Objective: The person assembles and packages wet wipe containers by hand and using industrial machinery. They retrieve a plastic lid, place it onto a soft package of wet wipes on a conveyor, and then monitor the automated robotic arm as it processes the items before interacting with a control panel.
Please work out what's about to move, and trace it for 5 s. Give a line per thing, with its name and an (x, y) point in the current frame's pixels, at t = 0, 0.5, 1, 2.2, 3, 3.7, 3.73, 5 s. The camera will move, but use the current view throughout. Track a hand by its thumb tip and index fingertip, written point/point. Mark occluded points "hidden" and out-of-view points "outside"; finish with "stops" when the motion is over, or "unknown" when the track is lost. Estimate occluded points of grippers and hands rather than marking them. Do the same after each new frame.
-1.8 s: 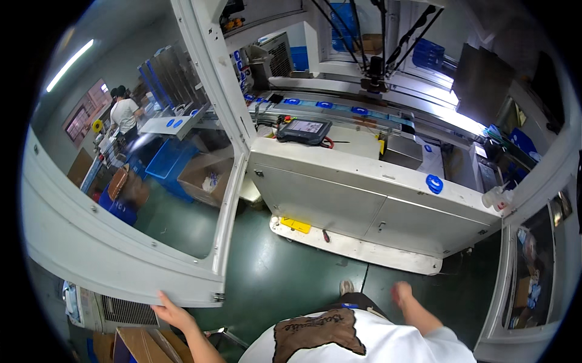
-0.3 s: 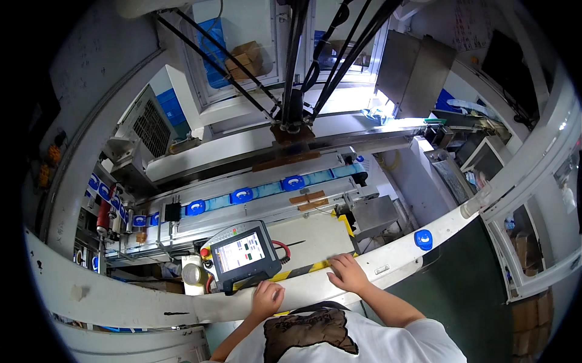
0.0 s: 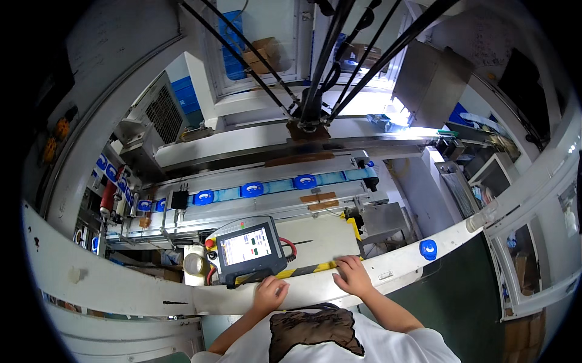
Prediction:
light blue wet wipes pack: (386, 123) (386, 123) (386, 123) hidden (256, 131) (286, 242) (290, 246) (313, 259)
left hand: (286, 287)/(283, 286) (288, 285)/(284, 285) (287, 286)/(283, 285) (241, 162)/(241, 165) (237, 129)/(239, 127) (233, 257)/(247, 242) (235, 262)/(249, 246) (264, 261)/(277, 247)
right hand: (336, 276)/(338, 264) (338, 275)/(341, 262) (338, 274)/(342, 261) (342, 273)/(348, 257) (344, 276)/(350, 261) (340, 224)/(331, 211) (341, 230)/(335, 215) (409, 249)/(392, 231)

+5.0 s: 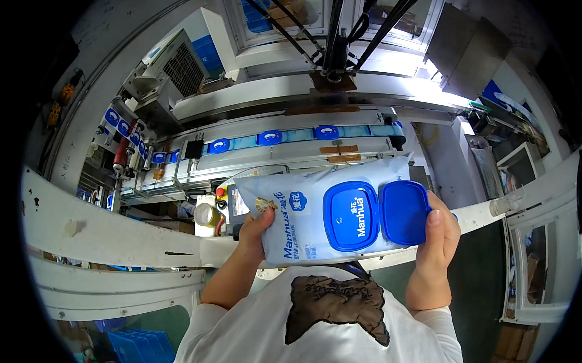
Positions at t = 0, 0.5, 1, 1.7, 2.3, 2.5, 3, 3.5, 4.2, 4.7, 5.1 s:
light blue wet wipes pack: (327, 214) (323, 212) (323, 206) (316, 199) (293, 164) (271, 163) (244, 104) (231, 96) (194, 101) (194, 101) hidden
left hand: (269, 210)/(287, 196) (260, 209)/(281, 192) (266, 203)/(284, 188) (274, 199)/(285, 187) (210, 201)/(245, 172) (267, 193)/(278, 177) (263, 109)/(258, 116) (239, 101)/(227, 110) (237, 145)/(235, 140) (245, 347)/(248, 345) outside
right hand: (432, 215)/(415, 192) (439, 223)/(417, 195) (430, 220)/(411, 187) (345, 214)/(336, 201) (352, 176)/(337, 174) (327, 175)/(321, 165) (349, 222)/(360, 203) (356, 232)/(358, 223) (349, 224)/(353, 212) (362, 233)/(360, 225) (397, 281)/(395, 277)

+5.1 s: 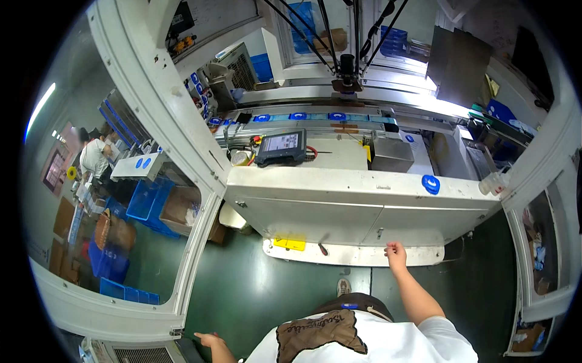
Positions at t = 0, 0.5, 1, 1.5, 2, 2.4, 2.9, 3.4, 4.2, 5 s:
white machine door with window (left-hinged): (114, 200) (112, 187) (113, 182) (154, 186) (233, 121) (292, 87) (300, 70) (256, 55) (304, 93) (304, 93)
white machine door with window (right-hinged): (547, 227) (547, 227) (572, 210) (573, 209) (576, 212) (576, 212) (576, 212) hidden (547, 227) (469, 158)
blue plastic lid with label: (431, 184) (431, 184) (431, 184) (431, 184) (431, 184) (428, 184) (500, 267) (550, 308) (493, 306) (336, 225)
left hand: (191, 334)/(204, 333) (146, 332)/(151, 320) (191, 340)/(192, 331) (295, 307)/(275, 304) (366, 259)/(327, 244) (371, 243)/(350, 215) (377, 203)/(357, 176) (368, 188)/(350, 164) (278, 346)/(272, 339) (211, 331)/(209, 331)
right hand: (388, 248)/(387, 245) (456, 303)/(453, 305) (537, 330)/(529, 337) (550, 309)/(547, 306) (477, 247)/(489, 233) (421, 200)/(424, 180) (494, 270)/(498, 270) (549, 311)/(551, 308) (495, 302)/(502, 299) (346, 220)/(347, 223)

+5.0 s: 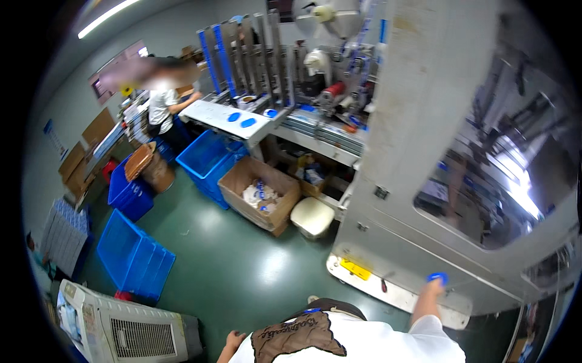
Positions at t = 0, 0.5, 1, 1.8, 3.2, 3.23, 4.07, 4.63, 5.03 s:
blue plastic lid with label: (437, 280) (221, 207) (231, 136) hidden (226, 94) (226, 94) (224, 105) (224, 96) (221, 98)
left hand: (245, 328)/(240, 325) (225, 214)/(226, 213) (229, 140)/(228, 139) (235, 119)/(229, 122) (233, 107)/(237, 104) (232, 107)/(236, 104) (225, 112)/(237, 113) (221, 103)/(230, 107) (216, 102)/(233, 110)
right hand: (442, 276)/(440, 278) (232, 213)/(235, 200) (375, 59)/(382, 49) (433, 22)/(443, 9) (230, 113)/(233, 98) (228, 113)/(231, 98) (221, 121)/(232, 107) (221, 115)/(238, 102) (220, 117)/(233, 101)

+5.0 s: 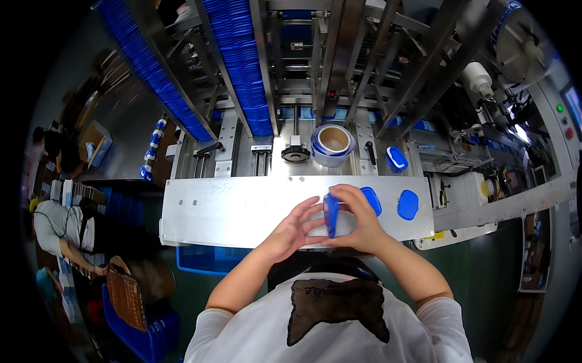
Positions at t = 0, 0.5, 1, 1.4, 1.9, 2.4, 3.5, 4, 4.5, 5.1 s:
blue plastic lid with label: (331, 215) (324, 232) (377, 201) (405, 193) (340, 216) (350, 218) stops
blue plastic lid: (306, 224) (299, 229) (126, 214) (101, 241) (272, 195) (260, 190) (296, 190) (301, 209) (303, 226) (292, 218)
left hand: (290, 222)/(317, 198) (306, 247)/(300, 209) (112, 223)/(126, 194) (90, 251)/(97, 226) (251, 193)/(279, 180) (248, 189)/(263, 173) (277, 187)/(300, 166) (276, 192)/(315, 186) (272, 211)/(317, 199) (260, 208)/(304, 194)
right hand: (326, 244)/(331, 192) (324, 251)/(315, 219) (366, 222)/(383, 183) (391, 210)/(411, 175) (342, 235)/(348, 192) (487, 173)/(495, 165) (466, 183)/(471, 177) (363, 220)/(375, 187) (328, 220)/(323, 209) (345, 206)/(344, 198)

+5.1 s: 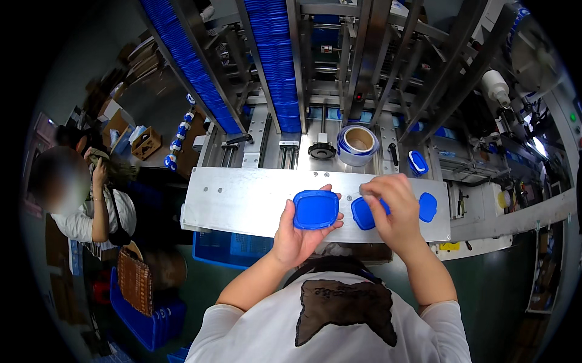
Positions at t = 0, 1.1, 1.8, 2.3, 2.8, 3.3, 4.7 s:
blue plastic lid: (316, 209) (367, 321) outside outside outside outside outside
left hand: (286, 196)/(328, 188) (388, 306)/(398, 319) outside outside outside outside outside
right hand: (367, 200)/(366, 190) (417, 348)/(426, 345) outside outside outside outside outside

